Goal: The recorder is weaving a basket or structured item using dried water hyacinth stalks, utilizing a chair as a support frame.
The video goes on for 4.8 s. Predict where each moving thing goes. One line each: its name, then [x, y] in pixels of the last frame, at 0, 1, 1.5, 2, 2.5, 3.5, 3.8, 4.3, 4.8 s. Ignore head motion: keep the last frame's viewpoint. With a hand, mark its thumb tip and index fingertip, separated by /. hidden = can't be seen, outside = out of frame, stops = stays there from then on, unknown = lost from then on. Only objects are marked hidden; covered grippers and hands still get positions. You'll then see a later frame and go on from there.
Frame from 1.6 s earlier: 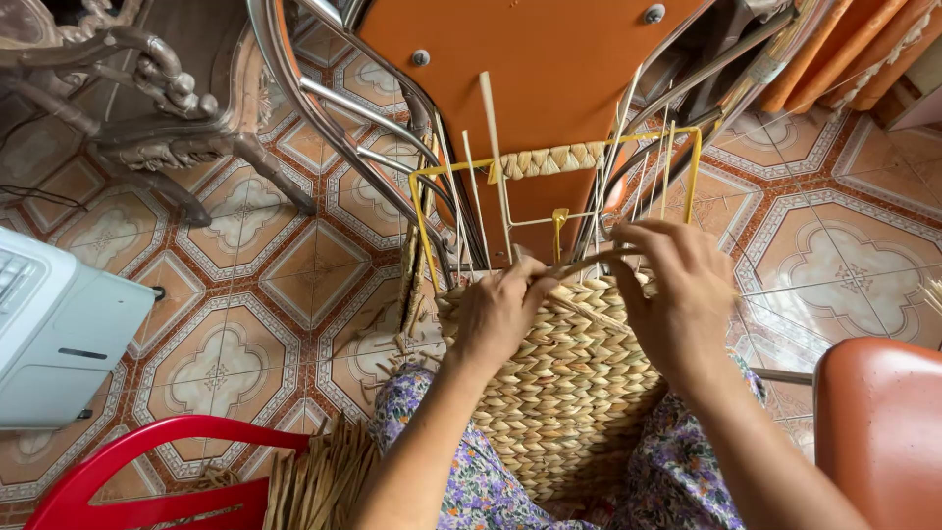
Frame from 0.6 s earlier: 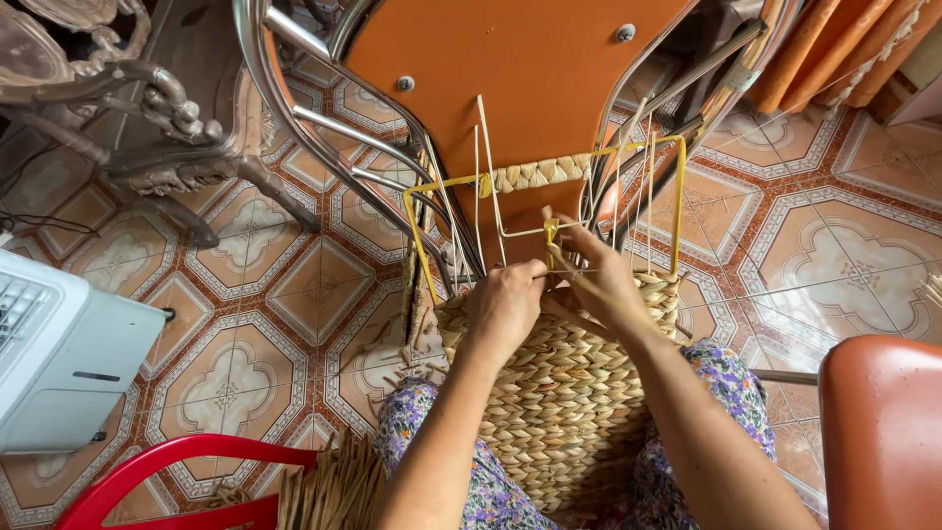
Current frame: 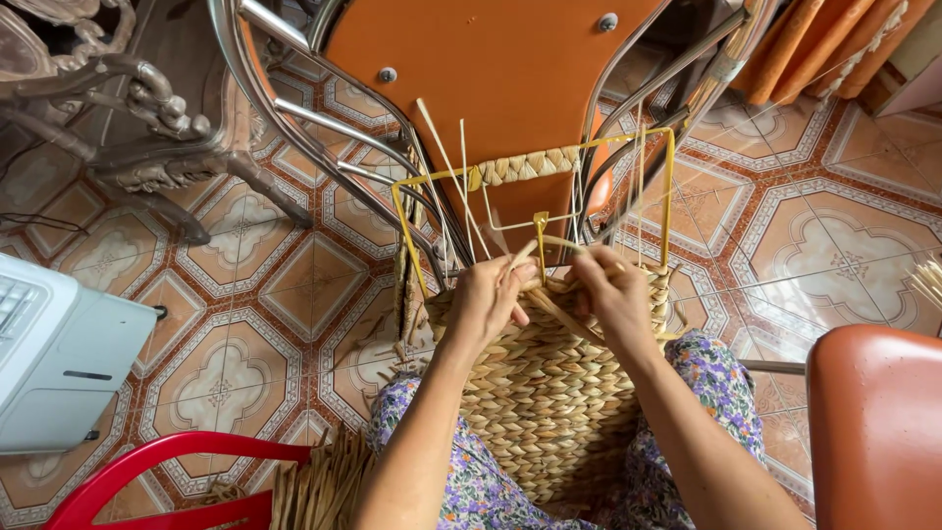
woven basket panel on yellow wire frame: [542, 339] [539, 327] [537, 329] [536, 324] [538, 312] [545, 330] [540, 327] [533, 322] [536, 318]
left hand: [529, 272]/[530, 266] [524, 289]/[551, 265] [544, 269]/[547, 270] [550, 259]/[546, 258] [558, 254]/[565, 252] [565, 283]/[563, 277] [564, 280]/[564, 271] [582, 268]/[584, 271] [576, 267]/[586, 240]
right hand: [582, 264]/[571, 263] [609, 354]/[604, 327] [586, 282]/[582, 268] [642, 262]/[619, 260] [625, 269]/[632, 260] [599, 283]/[597, 251] [584, 257]/[590, 242] [639, 287]/[631, 284] [604, 272]/[612, 263]

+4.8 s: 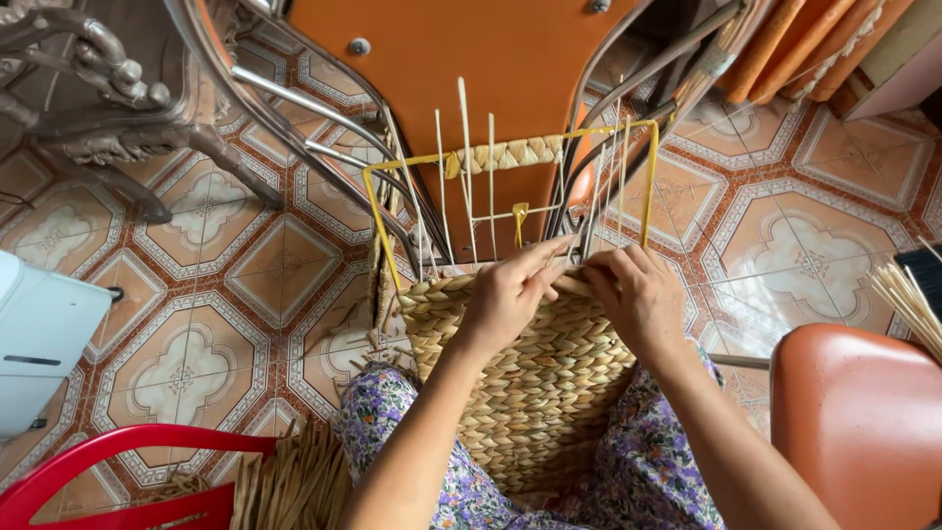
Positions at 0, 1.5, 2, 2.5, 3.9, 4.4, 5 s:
woven basket panel on yellow wire frame: [518, 321] [591, 239] [579, 250] [585, 258] [552, 330] stops
pale dried water hyacinth stalk: hidden hidden hidden [276, 491] [763, 324] [695, 307] [635, 292]
left hand: [560, 270]/[571, 242] outside [340, 505]/[335, 491] [286, 507]/[291, 492] [586, 293]/[583, 285] [586, 304]/[587, 290] [594, 280]/[597, 278]
right hand: [589, 274]/[596, 266] [705, 223]/[696, 226] [688, 237]/[690, 243] [713, 257]/[717, 264] [639, 301]/[637, 286] [588, 294]/[592, 278] [640, 314]/[634, 298]

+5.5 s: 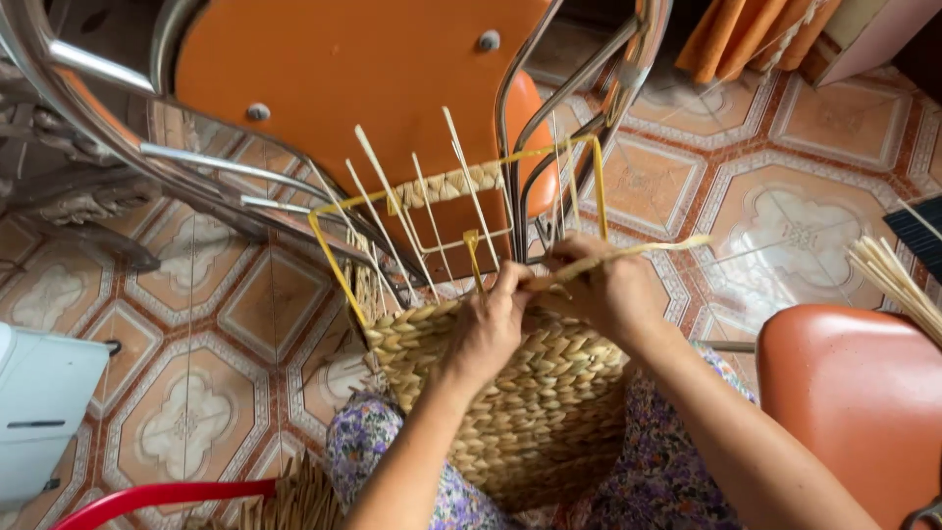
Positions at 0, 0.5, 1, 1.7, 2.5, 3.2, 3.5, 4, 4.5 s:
woven basket panel on yellow wire frame: [493, 342] [493, 341] [487, 341] [490, 341] [487, 345] [489, 345] [481, 353] [481, 372] [478, 369]
pale dried water hyacinth stalk: [611, 256] [590, 321] [579, 313] [655, 230] [636, 272] [618, 283] [616, 285] [617, 315] [624, 315]
left hand: [525, 284]/[525, 278] [550, 283]/[557, 276] [527, 283]/[522, 271] [560, 276]/[549, 283] [552, 278]/[557, 279] [546, 285]/[544, 271] [562, 266]/[553, 254] [568, 289]/[558, 287] [555, 294]/[554, 287]
right hand: [540, 292]/[555, 262] [596, 284]/[590, 255] [586, 315]/[600, 297] [582, 286]/[588, 267] [615, 274]/[591, 275] [638, 301]/[639, 282] [588, 336]/[602, 318] [631, 274]/[642, 240] [564, 309]/[569, 285]

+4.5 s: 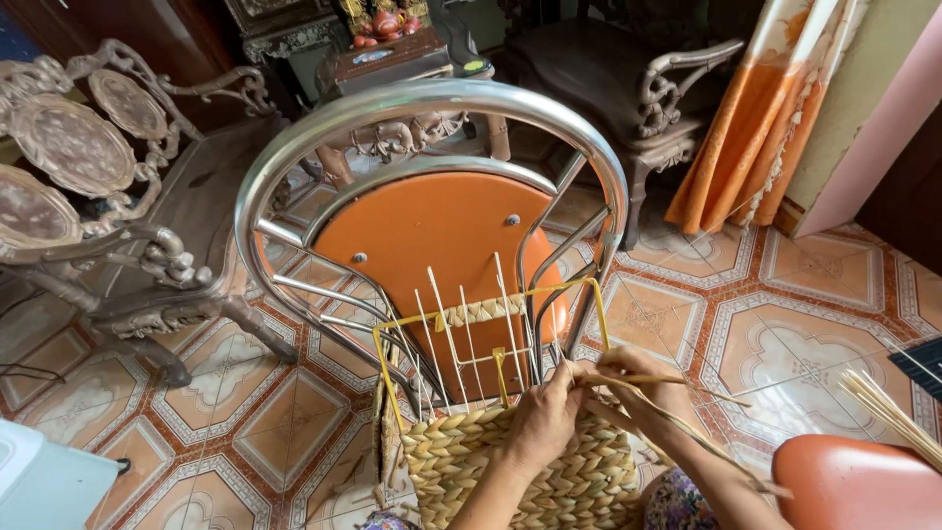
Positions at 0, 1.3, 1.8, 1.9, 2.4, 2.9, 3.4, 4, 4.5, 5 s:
woven basket panel on yellow wire frame: [512, 450] [516, 440] [517, 444] [514, 447] [515, 433] [513, 433] [512, 430] [517, 422] stops
pale dried water hyacinth stalk: [648, 405] [621, 412] [642, 383] [655, 350] [619, 301] [654, 327] [712, 352] [664, 334] [661, 353] [681, 411]
left hand: [583, 382]/[582, 376] [603, 380]/[597, 363] [628, 389]/[623, 388] [616, 381]/[608, 386] [606, 362]/[602, 352] [608, 361]/[614, 364] [576, 347]/[576, 337] [621, 351]/[615, 347] [625, 348]/[621, 349] [609, 333]/[602, 338]
right hand: [592, 397]/[596, 374] [639, 419]/[640, 405] [649, 391]/[656, 376] [657, 373]/[668, 360] [602, 346]/[610, 339] [661, 345]/[655, 339] [760, 323]/[736, 332] [633, 386]/[652, 355] [640, 362]/[650, 355] [631, 362]/[622, 347]

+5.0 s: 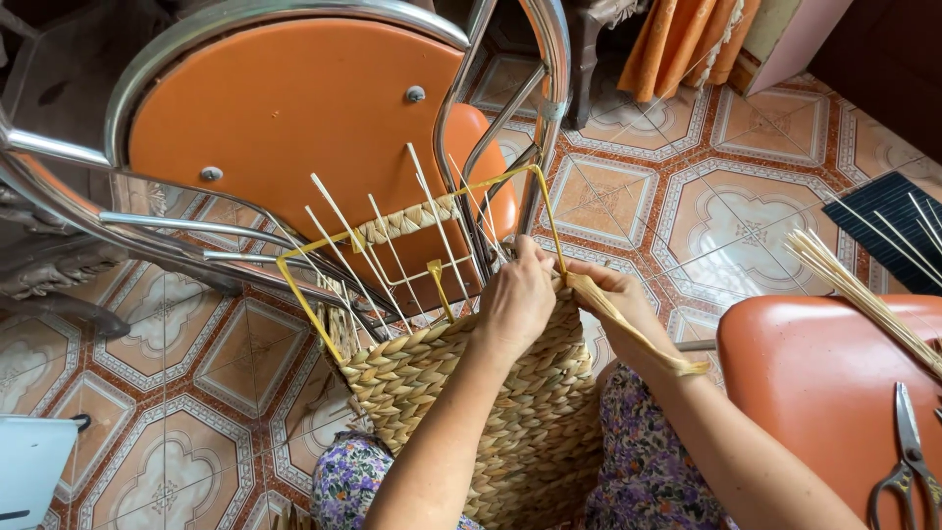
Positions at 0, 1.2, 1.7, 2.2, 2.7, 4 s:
pale dried water hyacinth stalk: [626, 324] [573, 308] [566, 231] [491, 312] [468, 335] [472, 337]
left hand: [545, 255]/[539, 262] [540, 294]/[546, 306] [565, 309]/[561, 302] [470, 327]/[467, 336] [531, 352]/[519, 347] [507, 400]/[515, 366]
right hand: [572, 282]/[561, 267] [560, 274]/[564, 264] [561, 269]/[556, 262] [560, 272]/[566, 275] [563, 274]/[558, 249] [550, 279]/[552, 273]

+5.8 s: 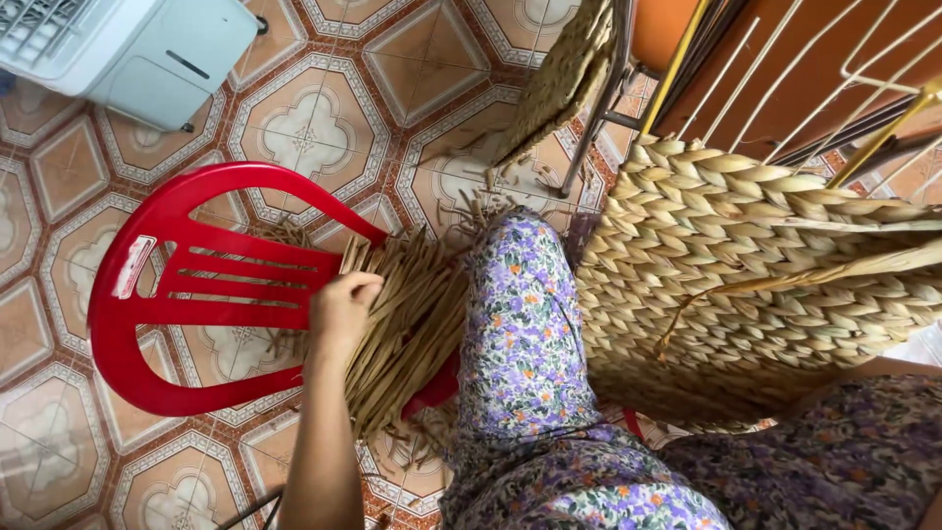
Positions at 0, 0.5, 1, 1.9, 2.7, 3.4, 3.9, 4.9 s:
woven basket panel on yellow wire frame: hidden hidden hidden [803, 219] [840, 210] [824, 214] [827, 217] [795, 215]
pale dried water hyacinth stalk: hidden hidden hidden [813, 255] [891, 226] outside outside [923, 147]
tan dried water hyacinth stalk: hidden hidden [461, 172] [694, 159] [792, 165] [772, 162] [827, 191] outside
left hand: [380, 284]/[378, 276] [400, 287]/[395, 279] [401, 214]/[418, 211] [569, 140]/[576, 125] outside outside [885, 171]/[891, 170] outside

